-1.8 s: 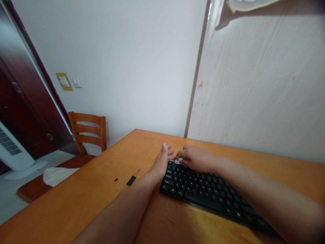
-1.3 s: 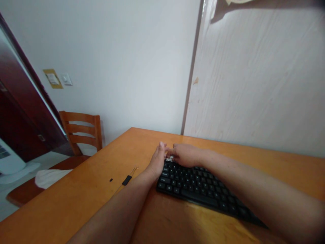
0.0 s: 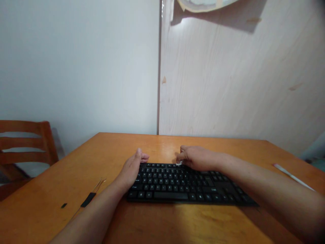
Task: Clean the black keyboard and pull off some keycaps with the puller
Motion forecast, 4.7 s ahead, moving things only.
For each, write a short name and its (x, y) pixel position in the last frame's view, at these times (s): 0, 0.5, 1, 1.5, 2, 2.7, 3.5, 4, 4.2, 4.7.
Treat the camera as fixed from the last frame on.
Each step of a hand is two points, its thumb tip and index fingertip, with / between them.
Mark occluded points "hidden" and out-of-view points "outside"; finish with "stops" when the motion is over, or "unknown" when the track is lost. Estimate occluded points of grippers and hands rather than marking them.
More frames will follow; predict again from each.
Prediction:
black keyboard: (185, 184) (185, 184) (185, 184) (185, 184) (185, 184) (185, 184) (186, 182) (184, 177) (186, 178) (188, 178)
crumpled white wipe: (180, 163) (191, 162) (185, 159) (195, 160) (195, 159) (242, 169) (252, 181) (261, 168) (265, 162) (225, 160)
left hand: (139, 149)/(148, 158) (140, 149)/(148, 159) (141, 149)/(148, 159) (141, 150)/(148, 159) (142, 149)/(148, 160) (142, 153)/(141, 161) (146, 161)/(137, 174) (132, 152)/(134, 159) (130, 152)/(133, 159) (127, 155)/(131, 160)
right hand: (185, 162)/(179, 166) (195, 162)/(190, 165) (187, 163)/(183, 165) (196, 164)/(193, 165) (197, 165)/(194, 165) (234, 166)/(229, 162) (241, 172)/(246, 181) unknown

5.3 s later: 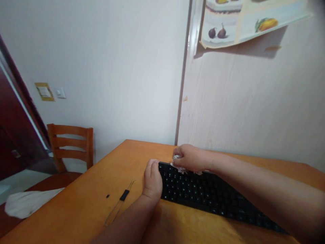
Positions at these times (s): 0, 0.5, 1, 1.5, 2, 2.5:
black keyboard: (209, 192) (210, 192) (217, 191) (213, 193) (209, 192) (216, 193)
crumpled white wipe: (179, 164) (173, 162) (230, 171) (198, 165) (172, 160) (222, 170)
left hand: (156, 162)/(159, 168) (160, 159)/(161, 167) (161, 159)/(160, 166) (155, 158)/(161, 167) (161, 158)/(162, 166) (161, 159)/(161, 166)
right hand: (176, 165)/(177, 167) (173, 166)/(173, 165) (229, 176)/(230, 177) (200, 171)/(198, 171) (170, 165)/(170, 165) (224, 175)/(223, 176)

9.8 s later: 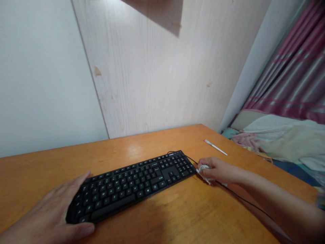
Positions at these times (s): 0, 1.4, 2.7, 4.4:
crumpled white wipe: (204, 171) (179, 187) (92, 234) (123, 191)
left hand: (87, 218)/(85, 174) (61, 180)/(73, 168) unknown
right hand: (202, 174)/(202, 175) (179, 189)/(182, 190) (94, 232)/(101, 233) (110, 178)/(117, 180)

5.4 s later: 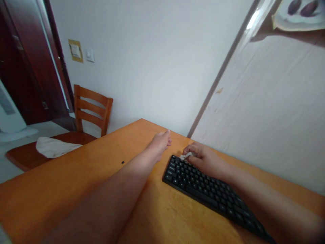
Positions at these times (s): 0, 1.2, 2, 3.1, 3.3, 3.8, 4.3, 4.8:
crumpled white wipe: (186, 157) (173, 166) (213, 172) (213, 168) (218, 164) (186, 155) (174, 158) (180, 156)
left hand: (171, 129)/(171, 138) (160, 130)/(166, 139) (189, 147)/(184, 155) (210, 158)/(203, 160) (184, 137)/(182, 145) (169, 136)/(176, 146) stops
right hand: (189, 158)/(183, 157) (179, 169)/(173, 172) (212, 170)/(208, 167) (207, 168)/(205, 162) (213, 163)/(210, 164) (185, 157)/(183, 159) (178, 160)/(173, 158) (181, 158)/(180, 159)

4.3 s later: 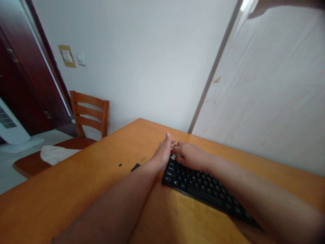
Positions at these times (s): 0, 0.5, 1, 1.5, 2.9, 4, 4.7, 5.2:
crumpled white wipe: (174, 157) (179, 153) (178, 151) (178, 149) (207, 159) (245, 171) (261, 176) (278, 184)
left hand: (167, 133)/(177, 141) (167, 134)/(176, 141) (168, 134)/(176, 141) (169, 134)/(176, 140) (178, 138)/(179, 148) stops
right hand: (178, 158)/(172, 156) (181, 155)/(180, 156) (177, 154)/(177, 155) (177, 155)/(174, 155) (209, 166)/(205, 166) (244, 179)/(243, 179) (260, 184)/(258, 184) (275, 189)/(274, 188)

